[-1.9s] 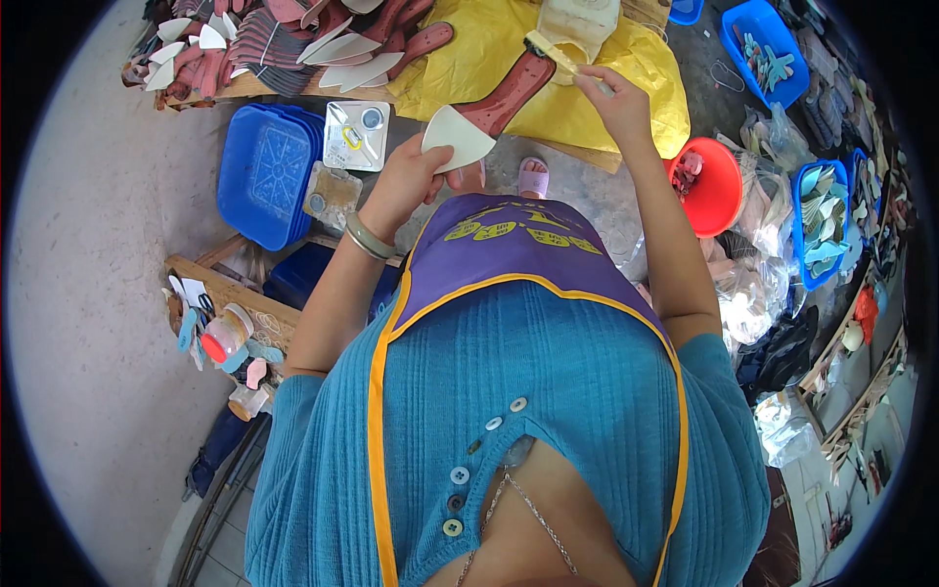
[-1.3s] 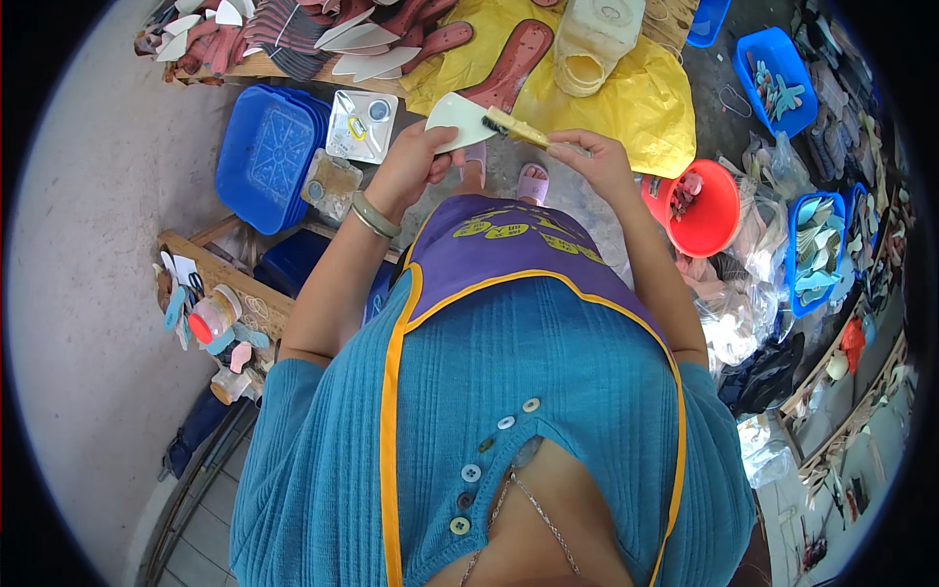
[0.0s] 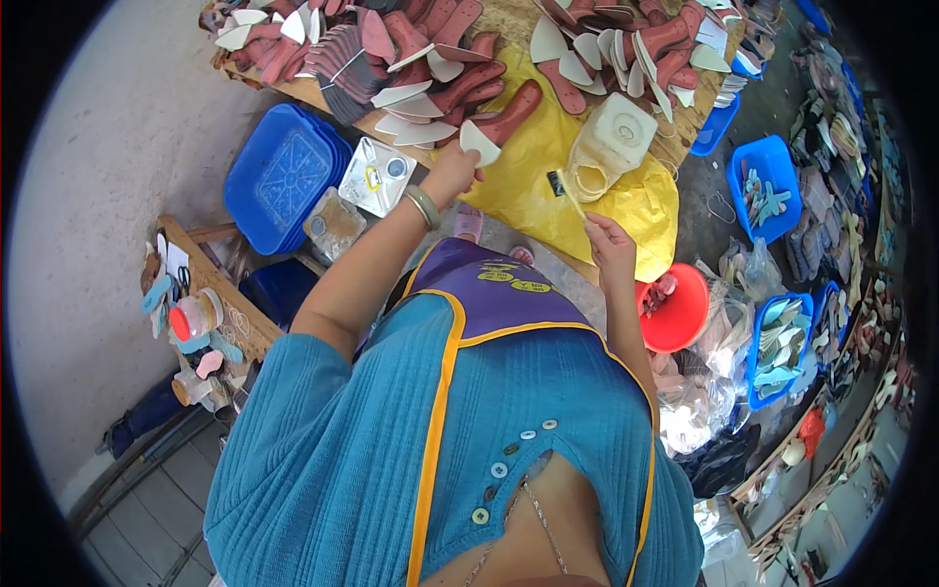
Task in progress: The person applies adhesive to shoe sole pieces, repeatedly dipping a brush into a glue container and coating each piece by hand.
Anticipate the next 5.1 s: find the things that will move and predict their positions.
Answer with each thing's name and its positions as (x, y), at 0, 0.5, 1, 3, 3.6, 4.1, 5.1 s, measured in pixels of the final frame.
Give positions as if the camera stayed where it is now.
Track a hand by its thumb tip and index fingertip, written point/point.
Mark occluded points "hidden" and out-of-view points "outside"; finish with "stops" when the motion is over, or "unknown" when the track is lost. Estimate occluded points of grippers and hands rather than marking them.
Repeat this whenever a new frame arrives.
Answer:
yellow-handled glue brush: (569, 198) (610, 203) (625, 268) (551, 205) (565, 186) (524, 201) (600, 183)
red sole with white toe: hidden hidden hidden (507, 207) (501, 195) (503, 207) (503, 185)
left hand: (481, 154)/(480, 155) (547, 63)/(534, 62) (560, 30)/(569, 34) (487, 229)/(494, 228) (464, 213)/(468, 210) (468, 221)/(469, 213) (467, 207)/(450, 201)
right hand: (587, 226)/(585, 218) (617, 238)/(617, 230) (615, 298)/(619, 292) (564, 231)/(566, 222) (570, 203)/(577, 199) (544, 221)/(546, 211) (607, 200)/(612, 193)

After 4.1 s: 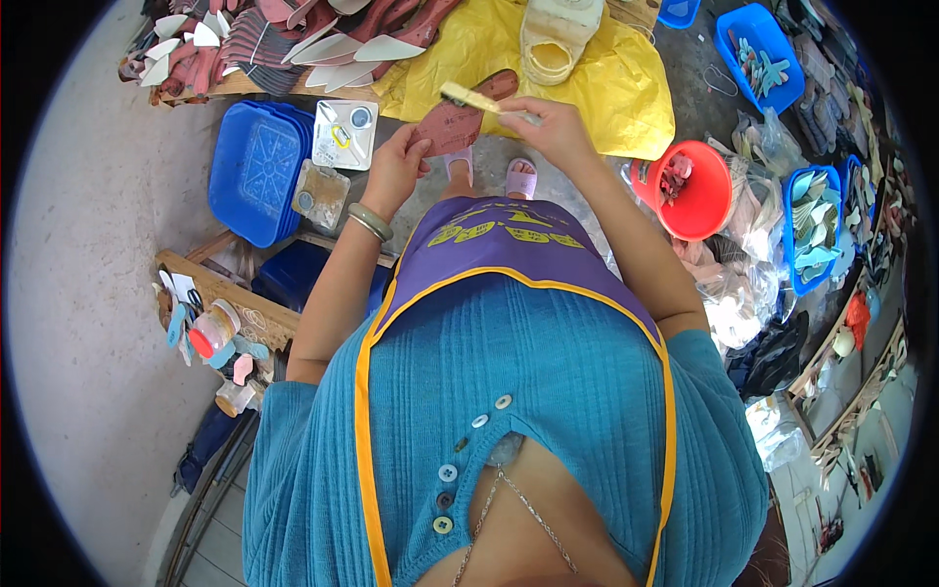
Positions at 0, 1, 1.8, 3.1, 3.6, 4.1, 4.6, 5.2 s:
yellow-handled glue brush: (478, 101) (564, 63) (513, 124) (479, 92) (542, 65) (504, 90) (536, 78) (577, 78)
red sole with white toe: (462, 116) (457, 94) (467, 89) (479, 98) (456, 96) (464, 72) (457, 66) (426, 19)
left hand: (427, 142)/(428, 134) (424, 129)/(407, 129) (429, 123)/(444, 133) (434, 125)/(443, 136) (410, 128)/(423, 138) (418, 110)/(431, 121) (420, 101)/(433, 108) (384, 47)/(392, 45)
right hand: (507, 116)/(508, 105) (578, 78)/(582, 71) (546, 138)/(546, 127) (503, 111)/(506, 101) (559, 94)/(565, 84) (527, 125)/(526, 113) (555, 110)/(549, 104) (600, 108)/(597, 100)

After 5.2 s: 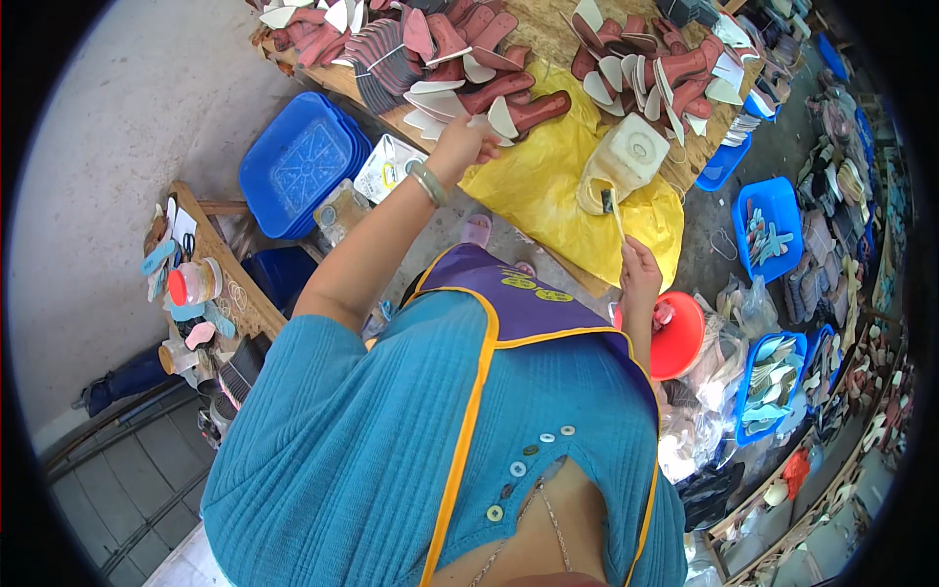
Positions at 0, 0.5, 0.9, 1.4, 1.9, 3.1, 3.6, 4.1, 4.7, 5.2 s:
yellow-handled glue brush: (616, 216) (617, 206) (608, 198) (599, 203) (610, 202) (597, 162) (593, 160) (674, 161) (889, 298) hidden
left hand: (488, 126)/(491, 127) (422, 101)/(426, 97) (402, 123)/(398, 109) (429, 149)/(431, 145) (392, 185)/(397, 176) (406, 210)/(408, 209) (395, 234)/(398, 235) (263, 89)/(264, 73) unknown
right hand: (625, 246)/(624, 239) (625, 235)/(625, 230) (612, 228)/(613, 223) (600, 230)/(603, 227) (608, 231)/(611, 229) (598, 184)/(601, 182) (594, 183)/(596, 181) (667, 196)/(670, 192) (873, 303)/(875, 273) unknown

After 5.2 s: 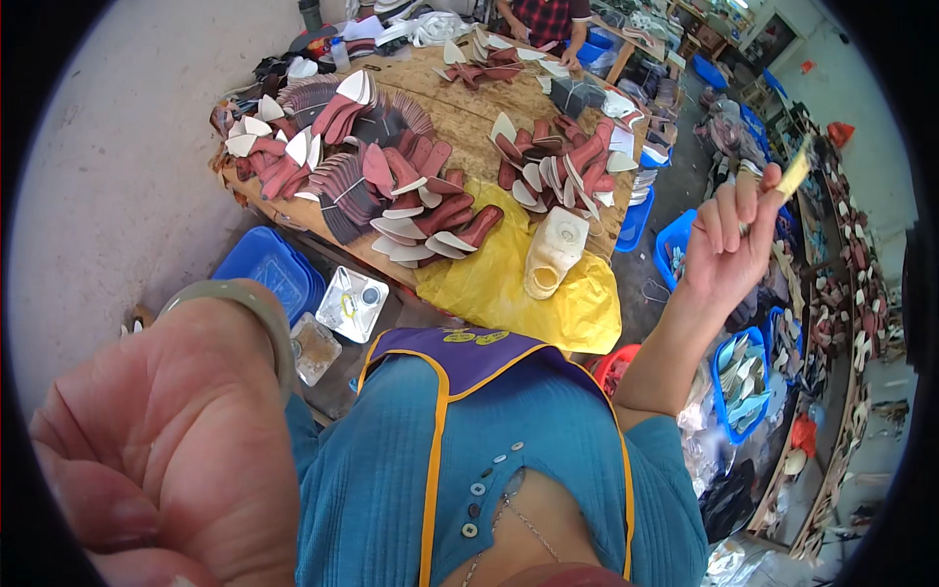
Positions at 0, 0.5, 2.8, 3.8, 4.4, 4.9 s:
yellow-handled glue brush: (791, 178) (761, 189) hidden hidden hidden hidden
right hand: (780, 200)/(775, 165) (752, 206)/(745, 178) (873, 452)/(881, 447) unknown

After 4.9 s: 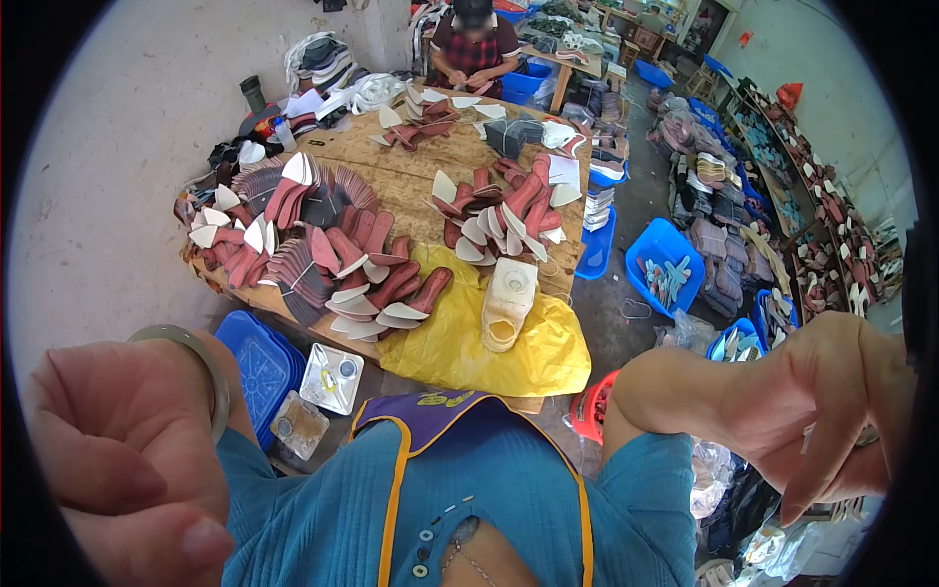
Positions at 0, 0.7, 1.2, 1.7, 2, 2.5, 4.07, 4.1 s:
yellow-handled glue brush: hidden (817, 330) (609, 296) (591, 282) (565, 254) (570, 299) (513, 353) (513, 352)
red sole with white toe: (348, 252) (348, 252) (348, 252) (348, 252) (348, 252) (346, 248) (411, 267) (415, 272)
left hand: outside (252, 555)/(236, 551) (376, 356)/(373, 347) (347, 347)/(345, 337) (308, 304)/(307, 298) (330, 248)/(336, 240) (389, 274)/(412, 280) (395, 278)/(416, 283)

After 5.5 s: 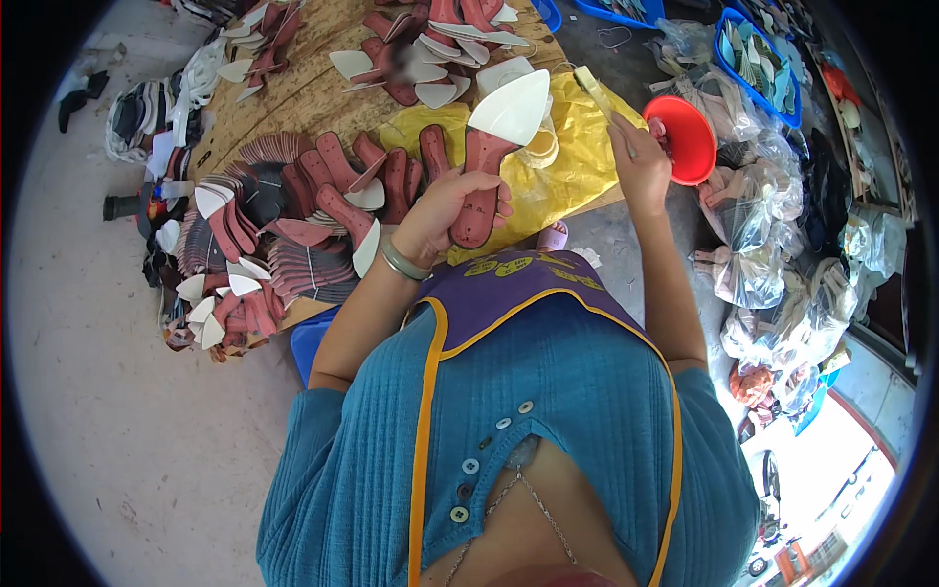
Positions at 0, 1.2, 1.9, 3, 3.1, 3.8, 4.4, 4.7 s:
yellow-handled glue brush: (599, 97) (549, 152) (525, 126) (443, 129) (436, 134) (572, 53) (521, 65) (536, 70)
red sole with white toe: (489, 151) (438, 162) (420, 123) (433, 128) (433, 131) (422, 131) (337, 120) (261, 145)
left hand: (493, 176)/(503, 186) (425, 180)/(452, 181) (429, 168)/(398, 139) (422, 185)/(400, 150) (422, 185)/(401, 151) (420, 189)/(389, 156) (377, 174)/(354, 160) (281, 147)/(291, 143)
right hand: (607, 134)/(606, 121) (561, 160)/(561, 158) (562, 159)/(556, 141) (524, 126)/(519, 109) (518, 130)/(513, 114) (600, 70)/(598, 60) (571, 83)/(564, 73) (575, 89)/(569, 81)

